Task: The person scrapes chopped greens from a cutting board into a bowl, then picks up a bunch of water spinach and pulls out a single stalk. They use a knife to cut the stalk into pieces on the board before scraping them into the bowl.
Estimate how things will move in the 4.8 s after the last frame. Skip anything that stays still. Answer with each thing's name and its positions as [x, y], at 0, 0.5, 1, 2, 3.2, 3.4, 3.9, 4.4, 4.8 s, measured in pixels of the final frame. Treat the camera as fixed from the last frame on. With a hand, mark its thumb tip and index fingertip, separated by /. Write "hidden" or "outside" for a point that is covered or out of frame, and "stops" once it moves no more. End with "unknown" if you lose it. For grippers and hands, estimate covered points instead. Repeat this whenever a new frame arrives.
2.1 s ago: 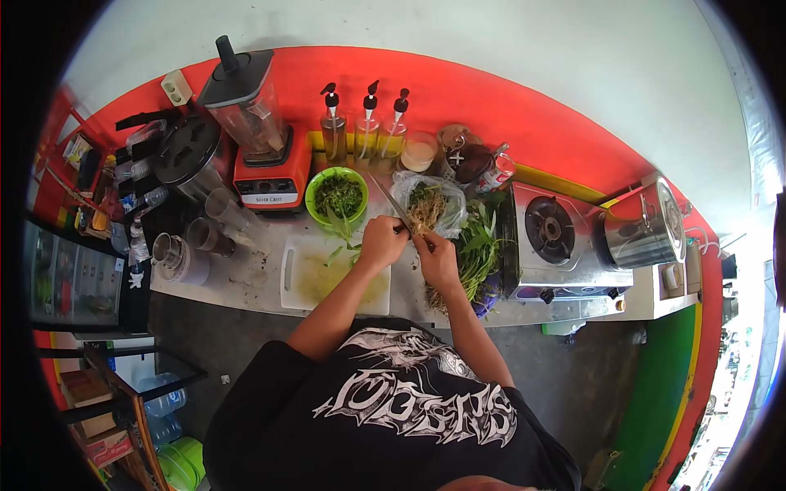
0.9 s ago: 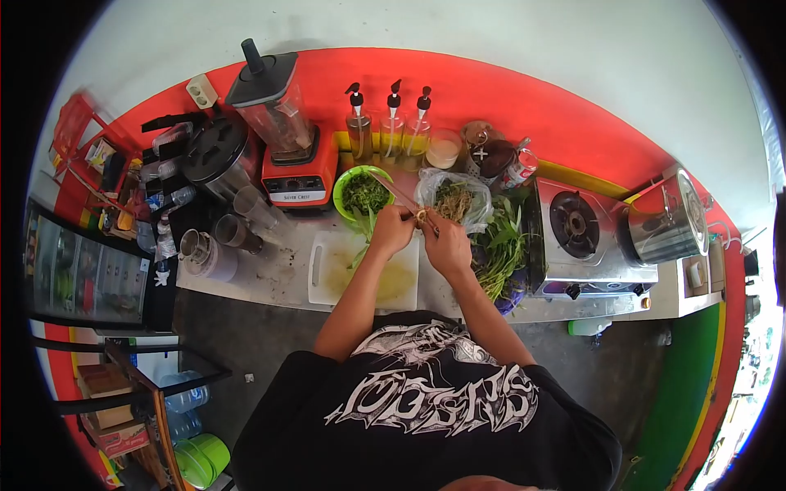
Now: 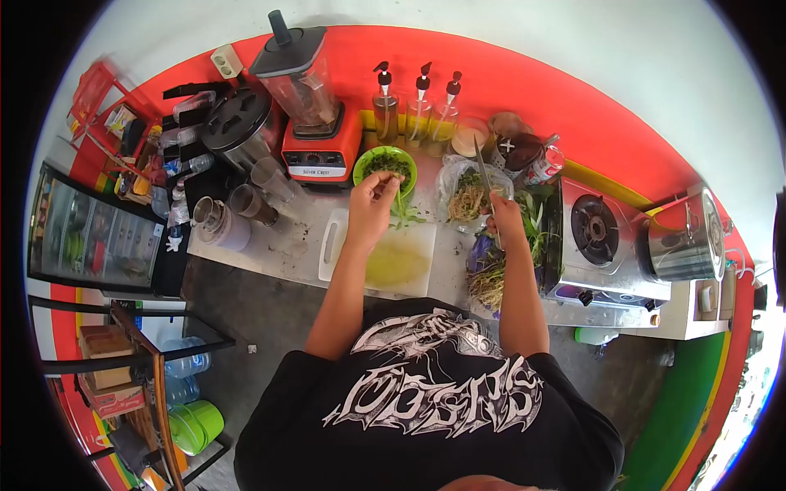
kitchen knife: [486, 184] [412, 166] [407, 182] [344, 244] [347, 232] [348, 228] [354, 221] [311, 232] [303, 234]
water spinach stalk: [399, 201] [392, 210] [399, 223] [363, 252] [303, 250] [291, 251] [289, 239] [308, 240] [312, 246]
left hand: [399, 177]/[403, 176] [379, 185]/[382, 182] [391, 223]/[391, 216] [358, 252]/[358, 246] [303, 250]/[305, 247] [293, 249]/[297, 248] [290, 242]/[293, 233] [303, 232]/[307, 225] [310, 238]/[311, 224]
right hand: [493, 189]/[484, 195] [415, 205]/[417, 185] [396, 216]/[397, 195] [361, 261]/[366, 233] [351, 229]/[343, 241] [348, 228]/[350, 234] [350, 234]/[356, 231] [325, 255]/[328, 239] [311, 250]/[316, 225]

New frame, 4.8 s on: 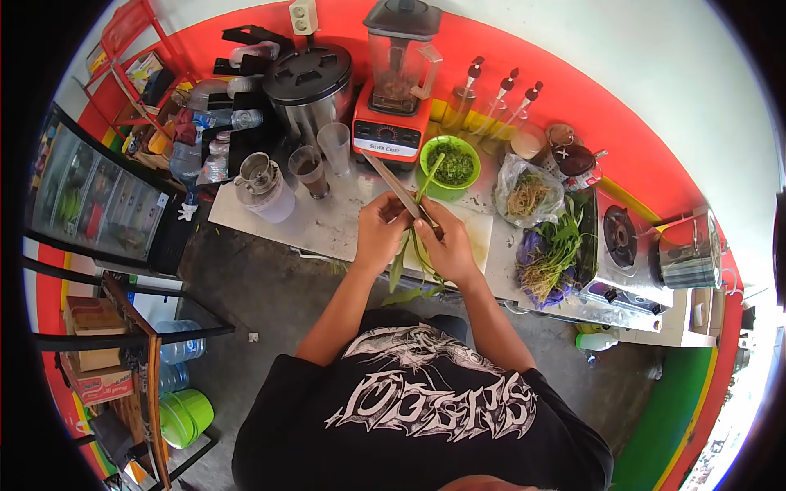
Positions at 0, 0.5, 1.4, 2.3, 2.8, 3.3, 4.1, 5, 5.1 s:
kitchen knife: [408, 200] [404, 197] [400, 201] [416, 213] [406, 199] [387, 206] [415, 208] [435, 196] [424, 188]
water spinach stalk: [414, 215] [410, 215] [412, 212] [367, 212] [379, 213] [389, 214] [382, 203] stops
left hand: [413, 206]/[414, 192] [408, 205]/[404, 192] [402, 213]/[407, 207] [365, 199]/[367, 193] [371, 200]/[373, 193] [387, 202]/[389, 193] [379, 197]/[384, 195] [391, 201]/[392, 194] [391, 199]/[392, 194]
right hand: [419, 217]/[422, 194] [414, 216]/[419, 193] [416, 222]/[420, 197] [423, 216]/[415, 219] [415, 215]/[414, 198] [400, 223]/[399, 201] [421, 211]/[413, 215] [440, 202]/[432, 189] [438, 205]/[429, 190]

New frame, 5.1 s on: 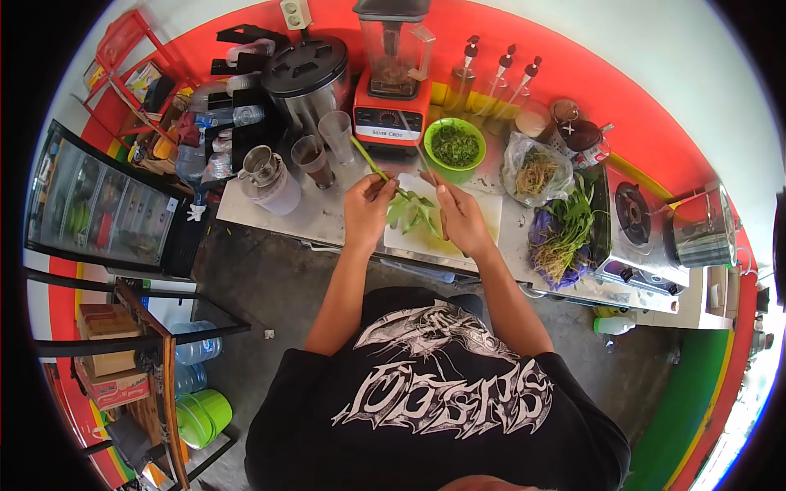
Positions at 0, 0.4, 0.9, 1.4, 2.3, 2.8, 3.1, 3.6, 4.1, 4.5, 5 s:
kitchen knife: [426, 166] [398, 186] [396, 187] [400, 187] [410, 191] [405, 187] [397, 188] [405, 186] [389, 187] [393, 185] [424, 190]
water spinach stalk: [388, 180] [390, 183] [389, 183] [391, 179] [398, 180] [389, 181] [387, 181] [385, 179] [375, 179] [377, 178] [368, 187]
left hand: [393, 180]/[394, 175] [395, 180]/[399, 172] [393, 181]/[398, 175] [398, 183]/[403, 177] [403, 184]/[407, 181] [393, 182]/[396, 180] [394, 184]/[397, 180] [390, 180]/[394, 178] [380, 180]/[384, 179] [382, 179]/[386, 177] [361, 179]/[365, 174]
right hand: [440, 182]/[432, 168] [413, 203]/[412, 179] [410, 206]/[406, 183] [413, 208]/[410, 188] [420, 207]/[411, 189] [415, 205]/[408, 188] [410, 208]/[405, 184] [412, 204]/[408, 186] [402, 204]/[398, 182] [402, 203]/[396, 182] [424, 189]/[418, 186]

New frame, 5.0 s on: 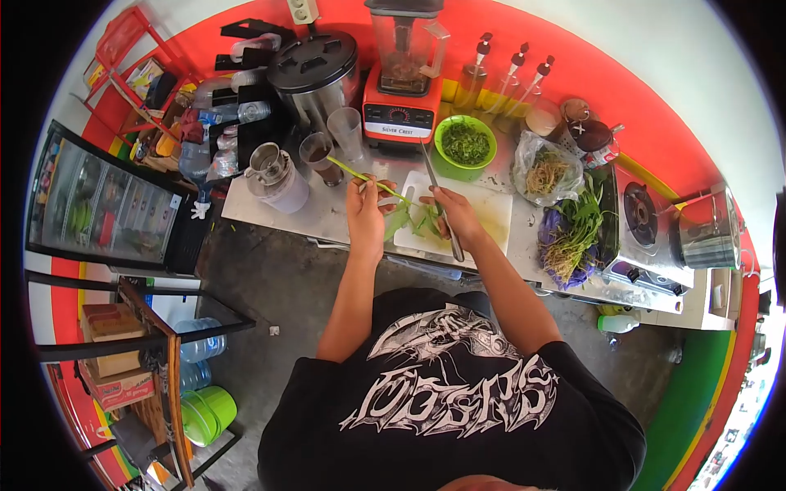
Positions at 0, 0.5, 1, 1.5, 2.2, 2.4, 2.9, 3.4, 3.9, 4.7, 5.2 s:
kitchen knife: [436, 189] [439, 195] [440, 186] [436, 197] [425, 191] [415, 195] [410, 197] [408, 191] [436, 200] [426, 199] [404, 204]
water spinach stalk: [381, 187] [383, 193] [388, 190] [397, 192] [405, 193] [388, 191] [388, 200] [400, 190] [372, 194] [381, 195] [382, 198]
left hand: [374, 178]/[377, 174] [388, 190]/[383, 179] [392, 189]/[391, 182] [405, 196]/[398, 181] [410, 195]/[406, 188] [409, 196]/[405, 189] [403, 197]/[397, 191] [409, 198]/[405, 191] [380, 198]/[378, 197] [395, 201]/[392, 194] [397, 203]/[395, 196]
right hand: [437, 188]/[430, 185] [440, 206]/[437, 205] [448, 200]/[434, 202] [446, 209]/[433, 207] [436, 205]/[429, 196] [430, 208]/[420, 203] [422, 209]/[411, 204] [423, 204]/[419, 198] [442, 188]/[428, 201] [441, 209]/[428, 191] [416, 216]/[407, 202]

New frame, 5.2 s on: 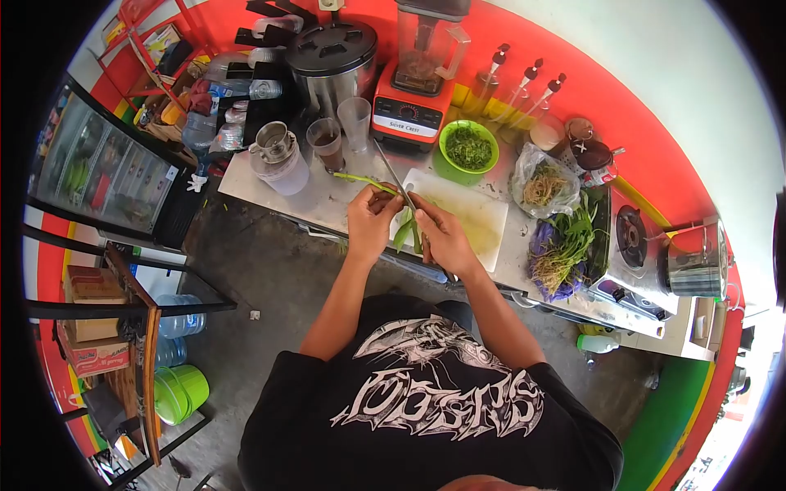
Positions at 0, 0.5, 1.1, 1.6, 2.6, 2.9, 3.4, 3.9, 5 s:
kitchen knife: [405, 196] [417, 208] [423, 248] [430, 199] [494, 151] [510, 160] [514, 165] [496, 175] [447, 179]
water spinach stalk: [384, 188] [394, 196] [383, 230] [362, 232] [432, 139] [430, 143] [421, 146] [429, 154] [354, 192]
left hand: [399, 194]/[397, 188] [410, 202]/[407, 197] [406, 230]/[402, 225] [381, 231]/[373, 225] [457, 149]/[453, 132] [453, 151]/[449, 138] [433, 147]/[426, 137] [440, 157]/[434, 148] [376, 188]/[367, 181]
right hand: [417, 209]/[409, 196] [427, 220]/[416, 210] [430, 225]/[420, 220] [436, 187]/[422, 197] [508, 176]/[490, 153] [524, 166]/[494, 150] [533, 165]/[496, 154] [518, 170]/[476, 166] [447, 179]/[433, 189]

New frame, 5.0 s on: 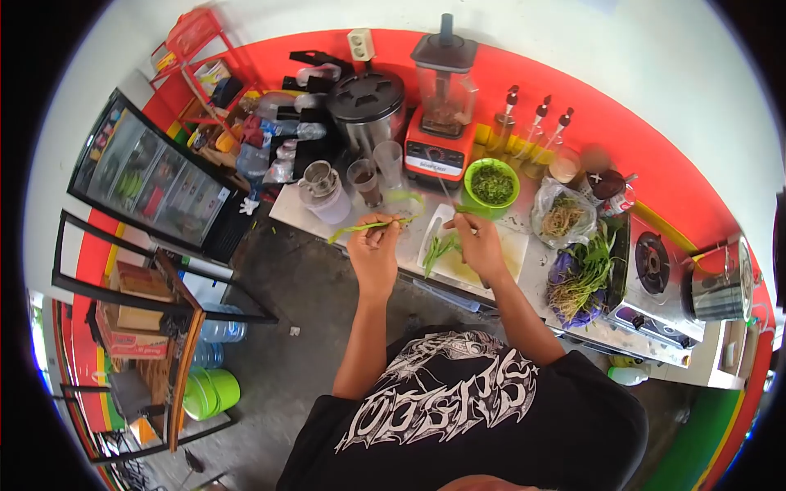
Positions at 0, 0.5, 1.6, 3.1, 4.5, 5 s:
kitchen knife: [458, 214] [450, 244] [471, 240] [478, 298] [528, 267] [496, 262]
water spinach stalk: [378, 223] [349, 249] [416, 225] [381, 267] [492, 257] [495, 253]
left hand: [396, 221]/[389, 215] [360, 244]/[354, 239] [446, 237]/[443, 229] [409, 280]/[407, 277] [488, 264]/[483, 272] [487, 263]/[481, 274]
right hand: [457, 214]/[448, 222] [450, 231]/[443, 243] [484, 234]/[460, 239] [452, 265]/[447, 271] [529, 280]/[530, 285] [500, 278]/[503, 280]

